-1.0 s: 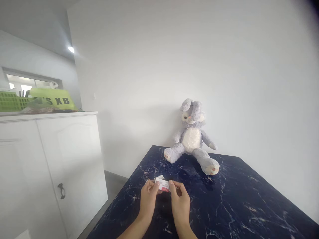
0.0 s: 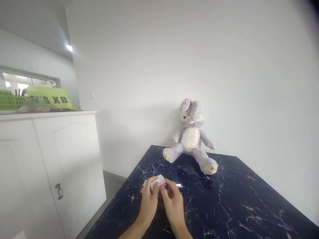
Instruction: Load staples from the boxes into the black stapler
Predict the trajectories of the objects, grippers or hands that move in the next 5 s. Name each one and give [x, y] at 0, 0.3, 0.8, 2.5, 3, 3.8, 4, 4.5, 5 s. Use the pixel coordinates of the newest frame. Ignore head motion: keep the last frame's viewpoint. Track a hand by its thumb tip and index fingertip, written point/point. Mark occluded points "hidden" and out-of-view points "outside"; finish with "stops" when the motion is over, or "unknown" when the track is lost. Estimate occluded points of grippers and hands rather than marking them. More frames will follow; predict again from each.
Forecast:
black stapler with orange button: [174, 186] [174, 186] [174, 186] [160, 184] [160, 184] [161, 184] [161, 184] [160, 184] [165, 182]
white staple box with red logo: [158, 183] [156, 181] [142, 180] [145, 183] [139, 183] [129, 184] [127, 184] [127, 184] [133, 205]
left hand: [159, 182]/[159, 178] [155, 180]/[154, 174] [143, 177]/[143, 179] [146, 184]/[147, 183] unknown
right hand: [164, 186]/[163, 181] [159, 189]/[159, 180] [178, 183]/[180, 177] [172, 191]/[170, 181] [172, 191]/[170, 181] [172, 191]/[170, 181] [172, 191]/[169, 181] [172, 191]/[169, 181] [174, 190]/[174, 179]

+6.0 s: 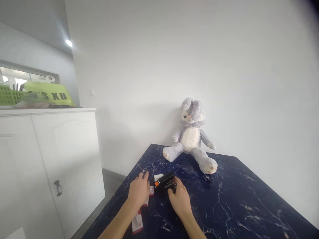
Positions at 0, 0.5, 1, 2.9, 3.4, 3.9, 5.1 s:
black stapler with orange button: [165, 182] [164, 183] [165, 189] hidden [213, 213] [203, 220] [200, 213]
white staple box with red border: [147, 200] [144, 217] stops
small white box with stapler picture: [159, 177] [159, 177] [163, 182] hidden outside outside outside
left hand: [148, 182]/[150, 173] [152, 186]/[158, 180] [161, 202]/[165, 189] unknown

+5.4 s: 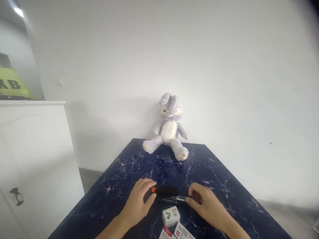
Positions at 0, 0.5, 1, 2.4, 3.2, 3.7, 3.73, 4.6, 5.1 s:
white staple box with red logo: [167, 234] [167, 234] [167, 234] [168, 223] [167, 204] [153, 197] [153, 197] [154, 193] [158, 192]
white staple box with red border: [183, 232] [186, 220] [173, 207] [150, 213] stops
left hand: [154, 197]/[158, 188] [158, 204]/[164, 206] [159, 211]/[166, 203] [152, 192]/[154, 198] [162, 201]/[163, 201] [148, 189]/[150, 193] [147, 189]/[150, 192] [148, 186]/[151, 187] [150, 187]/[154, 187]
right hand: [189, 202]/[191, 203] [196, 231]/[186, 220] [184, 220]/[170, 205] [174, 234]/[164, 217] [171, 211]/[168, 197] [170, 209]/[166, 205] [170, 209]/[166, 204] [182, 191]/[183, 201] [176, 192]/[171, 198]

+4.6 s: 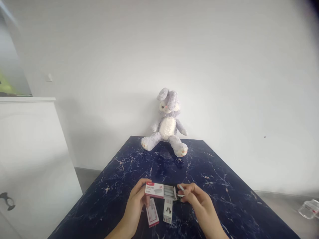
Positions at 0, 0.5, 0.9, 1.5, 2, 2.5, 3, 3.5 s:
white staple box with red logo: [155, 191] [160, 190] [168, 199] [174, 218] [182, 231] stops
strip of metal staples: [181, 188] hidden hidden hidden [189, 188] [186, 192] [183, 195] hidden
left hand: [149, 184]/[152, 185] [151, 185]/[156, 184] [161, 202]/[165, 189] outside/[175, 199] [164, 204]/[168, 194] [157, 195]/[158, 183] [158, 195]/[160, 184] [154, 198]/[155, 182]
right hand: [185, 188]/[186, 197] [179, 189]/[173, 195] [177, 195]/[174, 209] [173, 208]/[168, 196] [187, 188]/[184, 185] [184, 194]/[181, 193] [183, 195]/[180, 195] [189, 197]/[185, 185]

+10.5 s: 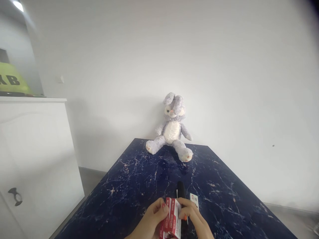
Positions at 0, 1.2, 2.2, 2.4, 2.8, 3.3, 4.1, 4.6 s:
black stapler with orange button: [181, 194] [181, 194] [181, 194] [181, 194] [181, 194] [181, 194] [189, 203] [191, 200]
white staple box with red logo: [173, 218] [175, 222] [173, 208] stops
small white box with stapler picture: [194, 201] [194, 201] [195, 204] [197, 202] [173, 174] [169, 189] [174, 188] [172, 185]
left hand: [168, 206]/[164, 214] [171, 210]/[169, 216] [176, 233]/[174, 214] [174, 233]/[174, 211] [171, 233]/[169, 215] [164, 231]/[162, 211] [171, 237]/[170, 204] [167, 188]/[173, 184]

